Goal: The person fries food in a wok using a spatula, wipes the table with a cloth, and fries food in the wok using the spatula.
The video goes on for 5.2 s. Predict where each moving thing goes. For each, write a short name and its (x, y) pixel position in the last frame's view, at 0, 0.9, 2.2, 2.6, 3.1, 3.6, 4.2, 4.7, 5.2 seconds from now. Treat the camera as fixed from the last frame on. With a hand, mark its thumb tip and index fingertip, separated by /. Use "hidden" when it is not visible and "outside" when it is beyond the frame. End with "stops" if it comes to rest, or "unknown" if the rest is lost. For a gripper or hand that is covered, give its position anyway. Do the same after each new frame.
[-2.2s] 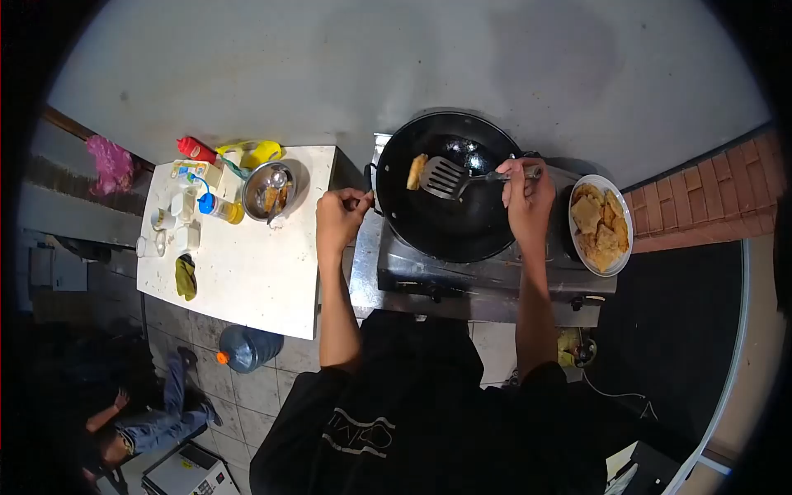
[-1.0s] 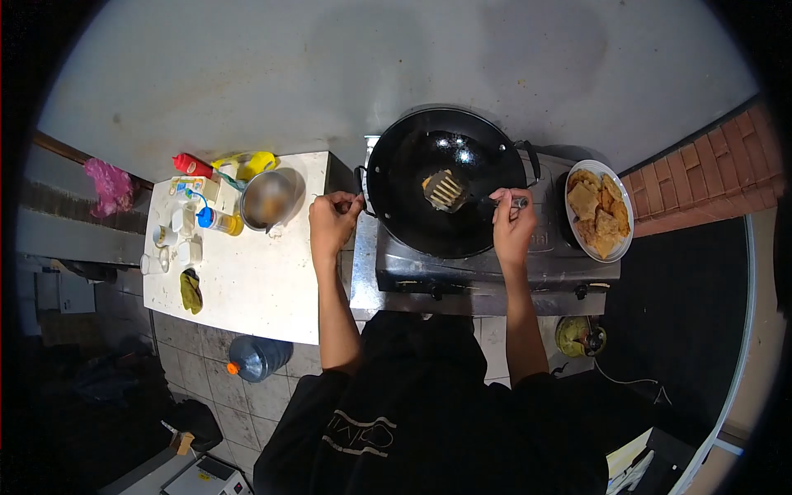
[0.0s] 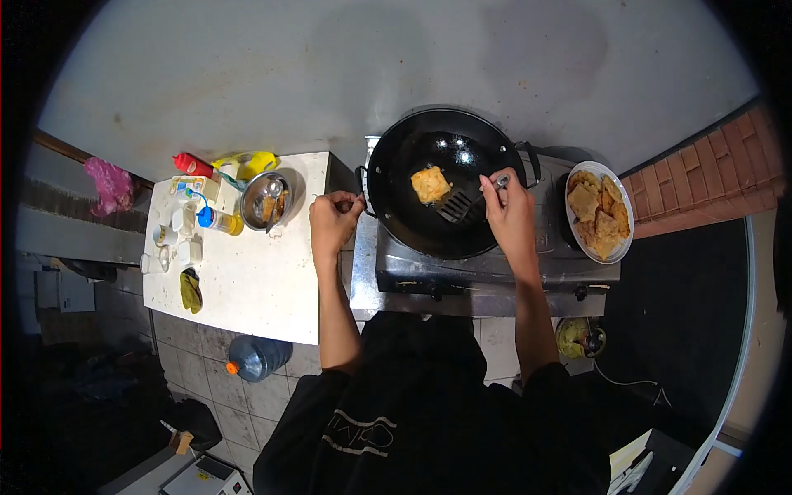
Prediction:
right hand: (485, 179)/(493, 186) (488, 186)/(492, 191) (498, 200)/(497, 201) (499, 199)/(498, 201) (525, 195)/(518, 197) (511, 193)/(508, 198) (504, 197)/(501, 202) stops

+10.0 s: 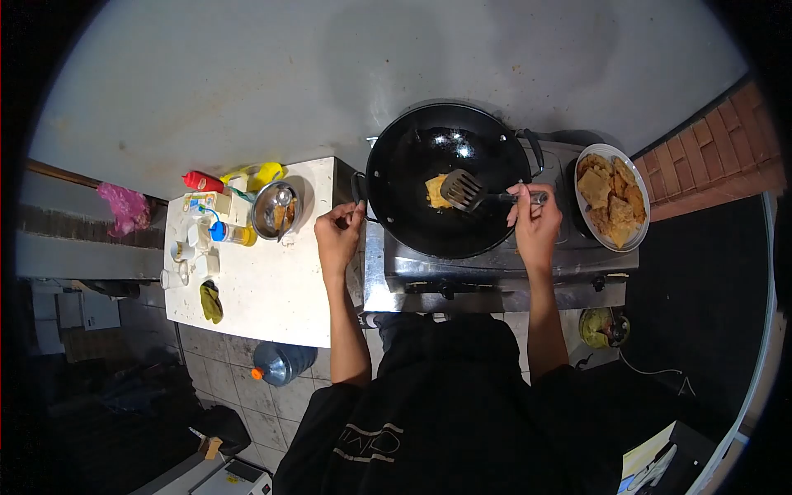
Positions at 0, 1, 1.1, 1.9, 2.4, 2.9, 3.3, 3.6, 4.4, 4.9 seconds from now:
slotted spatula: (488, 196) (474, 196) (474, 196) (477, 197) (477, 195) (477, 194) (476, 192) (475, 187) (479, 185) (506, 182)
right hand: (522, 188)/(521, 191) (502, 193)/(504, 194) (502, 193)/(504, 194) (500, 192)/(505, 193) (498, 191)/(504, 191) (501, 189)/(508, 188) (502, 186)/(506, 186) (502, 182)/(507, 184) (506, 178)/(511, 181) (521, 170)/(528, 171)

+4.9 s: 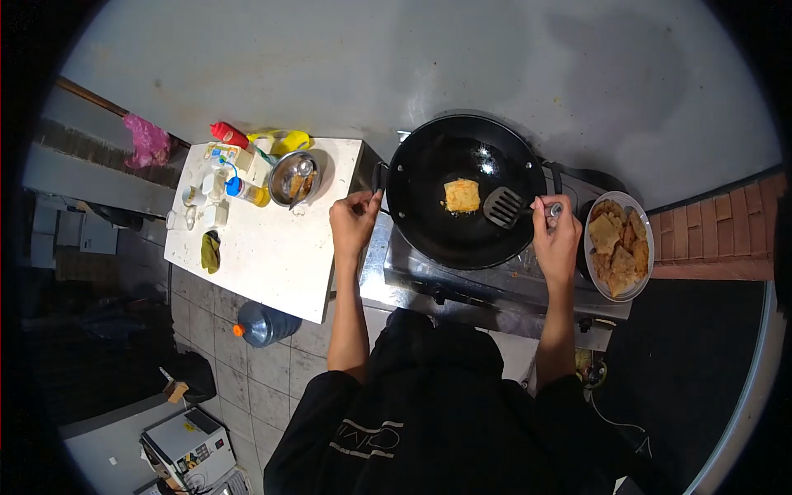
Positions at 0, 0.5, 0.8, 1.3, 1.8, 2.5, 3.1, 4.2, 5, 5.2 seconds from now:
slotted spatula: (521, 209) (503, 211) (500, 210) (499, 215) (485, 189) (496, 211) (490, 218) (496, 220) (499, 220) (513, 222)
square piece of fried food: (462, 196) (462, 196) (462, 196) (462, 196) (438, 173) (446, 200) stops
right hand: (537, 201)/(544, 204) (523, 195)/(529, 199) (523, 197)/(527, 201) (519, 198)/(525, 204) (514, 179)/(517, 186) (525, 209)/(525, 214) (518, 217)/(519, 221) (526, 217)/(528, 222) (522, 216)/(525, 220) (531, 212)/(536, 219)

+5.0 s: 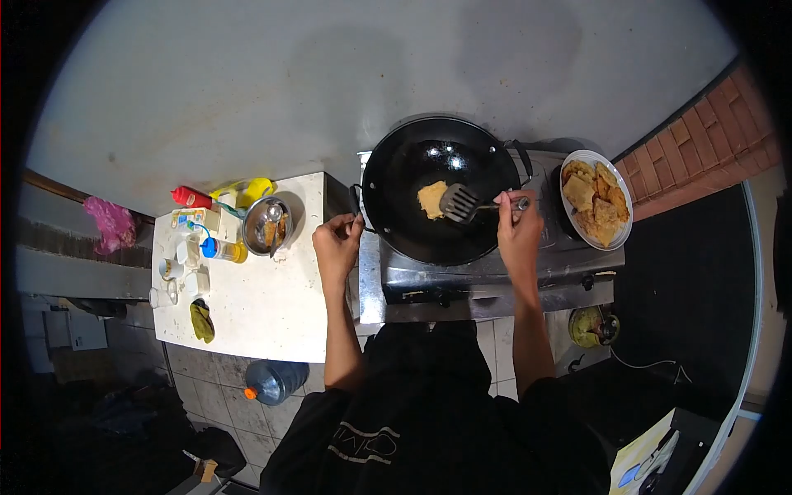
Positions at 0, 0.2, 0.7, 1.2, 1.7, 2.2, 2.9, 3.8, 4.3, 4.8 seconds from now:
slotted spatula: (483, 205) (497, 204) (480, 198) (472, 192) (467, 201) (483, 192) (465, 197) (468, 204) (470, 198) (492, 201)
square piece of fried food: (433, 199) (433, 199) (433, 199) (417, 188) (409, 192) (433, 199) stops
right hand: (503, 195)/(507, 198) (511, 189)/(517, 194) (499, 173)/(503, 181) (497, 172)/(498, 180) (494, 180)/(496, 187) (503, 175)/(508, 180) (504, 182)/(502, 189) (497, 195)/(499, 199) (505, 191)/(504, 195) (519, 202)/(516, 200)

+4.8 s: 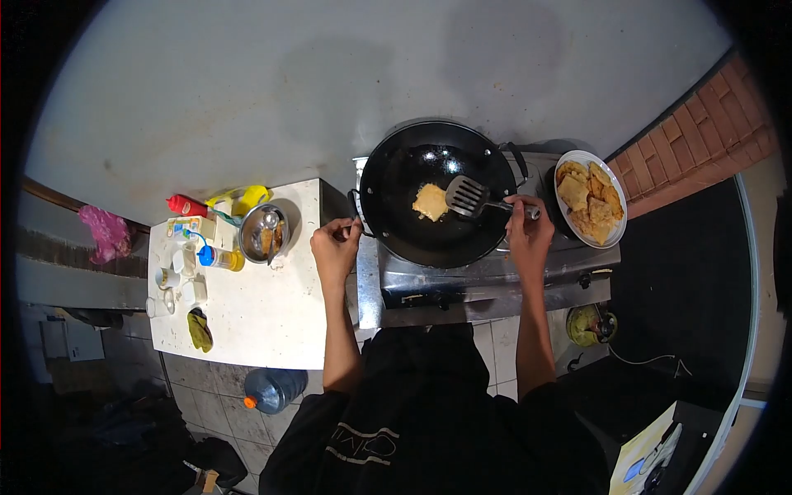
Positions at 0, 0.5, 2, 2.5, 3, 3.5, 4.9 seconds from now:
slotted spatula: (489, 203) (493, 207) (449, 199) (413, 200) (365, 255) (357, 236) hidden
left hand: (358, 220)/(350, 222) (354, 211)/(348, 213) (341, 256)/(337, 253) (329, 295)/(329, 293) (301, 321)/(302, 316) (267, 354)/(268, 347) (191, 361)/(194, 356)
right hand: (516, 203)/(513, 201) (516, 222)/(512, 211) (471, 175)/(470, 180) (414, 180)/(418, 183) (358, 249)/(349, 239) (371, 257)/(358, 243) (195, 324)/(195, 323)

